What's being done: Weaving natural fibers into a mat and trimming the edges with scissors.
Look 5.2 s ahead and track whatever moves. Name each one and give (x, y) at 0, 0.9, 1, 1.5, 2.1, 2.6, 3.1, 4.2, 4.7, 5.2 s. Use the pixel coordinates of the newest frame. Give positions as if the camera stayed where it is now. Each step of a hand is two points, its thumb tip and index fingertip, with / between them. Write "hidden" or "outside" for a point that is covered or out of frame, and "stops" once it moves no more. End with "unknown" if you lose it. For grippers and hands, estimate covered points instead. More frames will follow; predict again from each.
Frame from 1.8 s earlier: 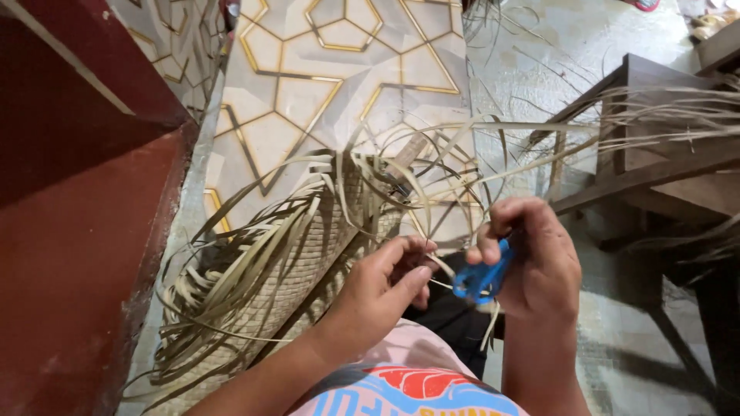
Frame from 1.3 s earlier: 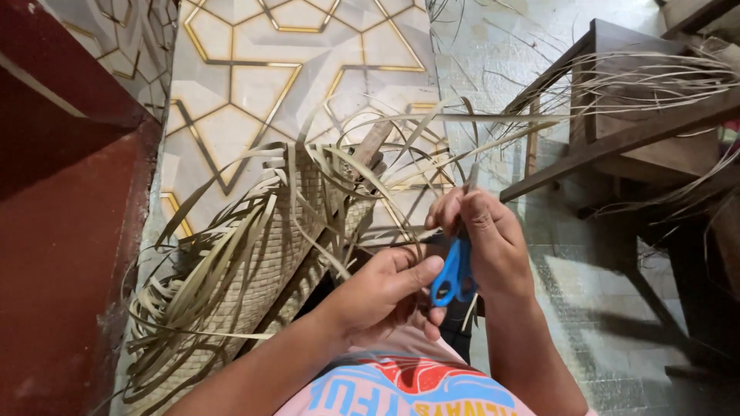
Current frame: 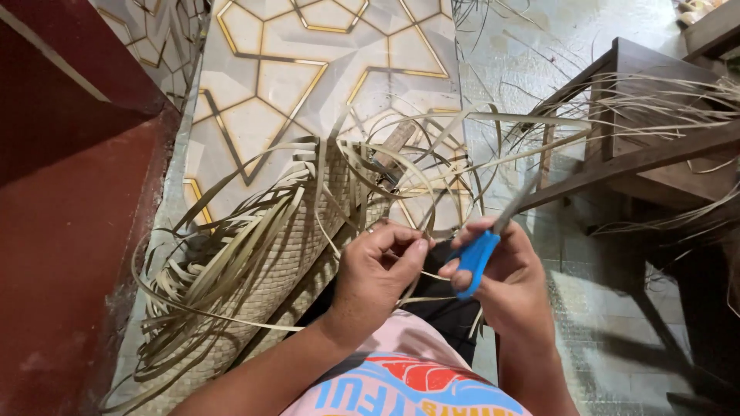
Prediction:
blue-handled scissors: (489, 239) (518, 322) (522, 332) (542, 388) (521, 393) (498, 336) (461, 299) (459, 290) (458, 284) (453, 278)
woven fiber mat with loose strands: (275, 268) (260, 287) (261, 282) (276, 272) (279, 270) (275, 268) (267, 264) (294, 250) (292, 246) (290, 242)
left hand: (421, 243)/(428, 247) (356, 203)/(367, 219) (385, 211)/(386, 226) (429, 241)/(427, 246) (487, 283)/(492, 275) (462, 279)/(465, 275) (442, 268)/(440, 276) (446, 259)/(441, 258) (449, 261)/(448, 261) (438, 237)/(433, 236)
right hand: (457, 278)/(475, 230) outside outside (548, 410)/(515, 390) (524, 400)/(498, 380) (498, 369)/(478, 327) (452, 336)/(445, 298) (459, 322)/(455, 272) (454, 319)/(455, 269) (448, 316)/(446, 267)

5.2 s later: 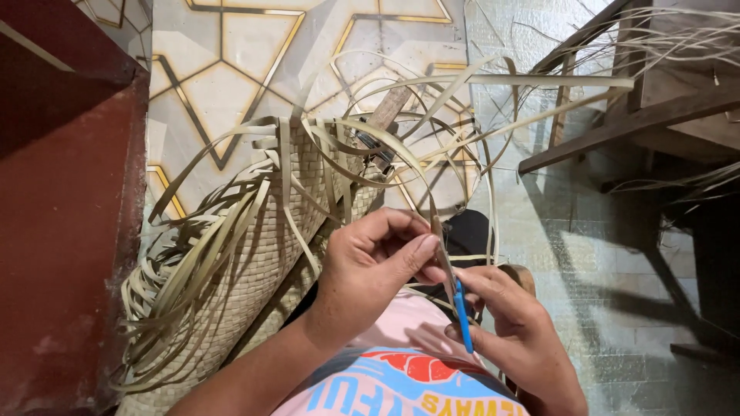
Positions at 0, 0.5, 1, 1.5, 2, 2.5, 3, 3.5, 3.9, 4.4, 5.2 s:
blue-handled scissors: (454, 282) (452, 277) (452, 276) (451, 272) (454, 271) (453, 271) (582, 209) (511, 237) (500, 216) (542, 201) (539, 200)
woven fiber mat with loose strands: (250, 261) (250, 257) (248, 258) (246, 259) (247, 260) (244, 263) (241, 266) (233, 271) (226, 274) (206, 292) (237, 273)
left hand: (434, 244)/(428, 242) (437, 238)/(436, 238) (440, 241)/(438, 237) (438, 231)/(436, 234) (445, 233)/(446, 238) (439, 219)/(438, 219) (434, 227)/(431, 228) (424, 228)/(436, 212) (442, 222)/(443, 222) (393, 209)/(413, 180) (454, 273)/(409, 286)
right hand: (448, 327)/(446, 269) (439, 320)/(441, 260) (438, 315)/(440, 261) (438, 312)/(443, 259) (439, 314)/(451, 255) (438, 313)/(447, 258) (538, 241)/(571, 189) (494, 279)/(509, 203) (456, 266)/(515, 210) (499, 266)/(540, 193) (498, 234)/(561, 175)

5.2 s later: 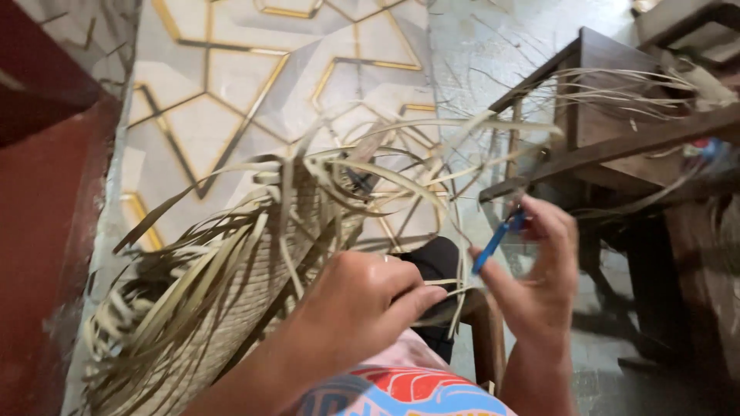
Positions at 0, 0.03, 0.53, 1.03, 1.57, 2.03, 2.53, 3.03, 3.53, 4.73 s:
blue-handled scissors: (506, 224) (514, 225) (574, 249) (586, 244) (504, 228) (491, 227) (444, 226) (474, 234) (439, 292) (420, 268)
woven fiber mat with loose strands: (243, 295) (244, 293) (134, 373) (134, 373) (175, 334) (200, 317) (187, 321) (178, 322) (180, 322) (192, 313)
left hand: (441, 289)/(401, 302) (449, 290)/(415, 299) (308, 248)/(311, 244) (144, 245)/(0, 153) (332, 221)/(358, 198) (375, 215)/(390, 176) (365, 221)/(381, 203) (360, 211)/(377, 190) (373, 213)/(374, 190) (379, 234)/(372, 219)
right hand: (474, 254)/(523, 204) (484, 249)/(533, 201) (567, 282)/(586, 227) (552, 275)/(599, 223) (448, 266)/(497, 223) (445, 267)/(488, 220) (408, 268)/(443, 218) (446, 287)/(476, 225) (444, 335)/(437, 278) (427, 307)/(416, 252)

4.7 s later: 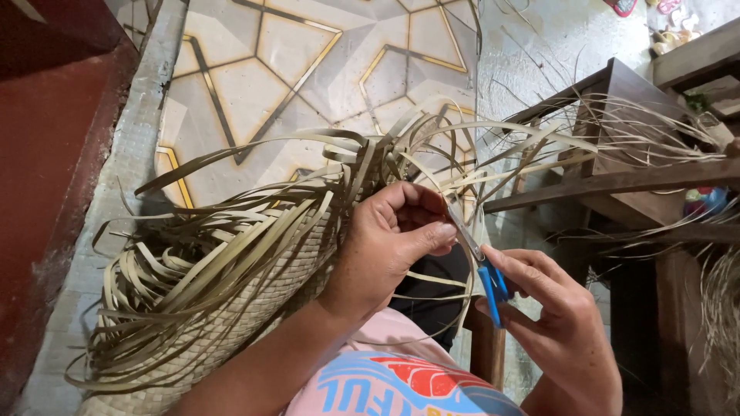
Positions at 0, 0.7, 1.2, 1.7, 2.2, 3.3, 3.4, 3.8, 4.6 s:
blue-handled scissors: (483, 266) (474, 250) (473, 250) (487, 257) (500, 285) (516, 248) (530, 219) (459, 146) (500, 261)
left hand: (453, 226)/(446, 210) (448, 227)/(437, 215) (430, 195)/(430, 193) (396, 172)/(413, 170) (415, 183)/(405, 180) (428, 195)/(420, 190) (431, 197)/(423, 189) (445, 215)/(442, 198) (436, 209)/(420, 214)
right hand: (483, 306)/(484, 250) (490, 288)/(477, 237) (477, 289)/(470, 237) (486, 295)/(485, 242) (501, 326)/(497, 262) (523, 288)/(512, 226) (517, 270)/(525, 201) (448, 198)/(468, 130) (517, 303)/(493, 237)

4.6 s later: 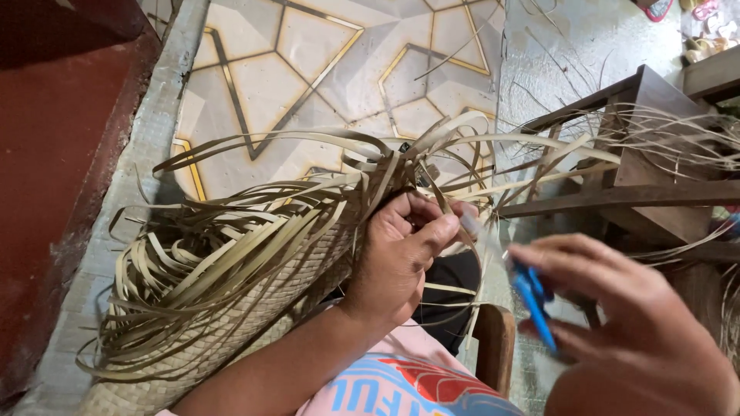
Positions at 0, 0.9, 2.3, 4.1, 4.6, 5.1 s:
blue-handled scissors: (518, 277) (483, 240) (660, 211) hidden hidden hidden
woven fiber mat with loose strands: (268, 275) (262, 277) (271, 274) (402, 225) (350, 238) (319, 268)
left hand: (453, 219)/(436, 224) (464, 227)/(467, 211) (456, 222)/(453, 220) (433, 145)/(446, 122) (421, 145)/(433, 132) (413, 160)/(431, 139)
right hand: (534, 323)/(512, 252) (509, 282)/(486, 230) (619, 239)/(661, 198) (472, 384)/(473, 347) unknown

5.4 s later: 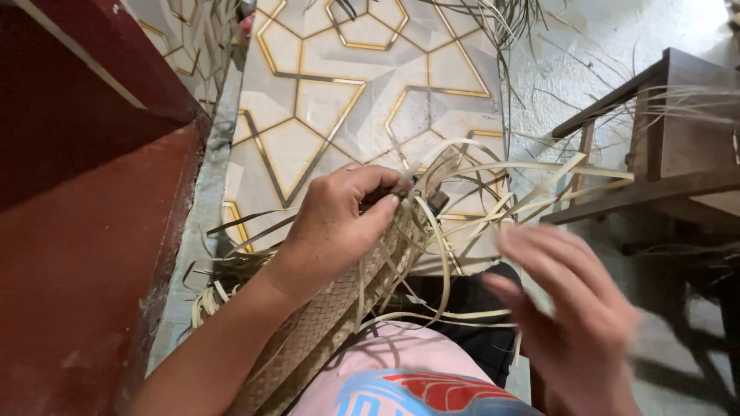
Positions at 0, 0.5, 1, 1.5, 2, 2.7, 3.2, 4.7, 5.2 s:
woven fiber mat with loose strands: (324, 306) (325, 312) (330, 297) (326, 293) (328, 288) (336, 286) (332, 289) (337, 293) (334, 300)
left hand: (393, 201)/(406, 183) (437, 202)/(413, 200) (437, 198)/(438, 196) (425, 199)/(412, 201) (437, 143)/(442, 136) (430, 146)/(429, 112) (429, 171)/(422, 165) (422, 191)/(415, 173) (419, 174)/(406, 167)
right hand: (489, 278)/(504, 245) (551, 102)/(586, 78) (490, 170)/(457, 123) (535, 198)/(510, 94) (477, 168)/(469, 149) (416, 187)/(413, 180) (413, 184)/(413, 176) (422, 191)/(425, 193) (428, 187)/(428, 198)

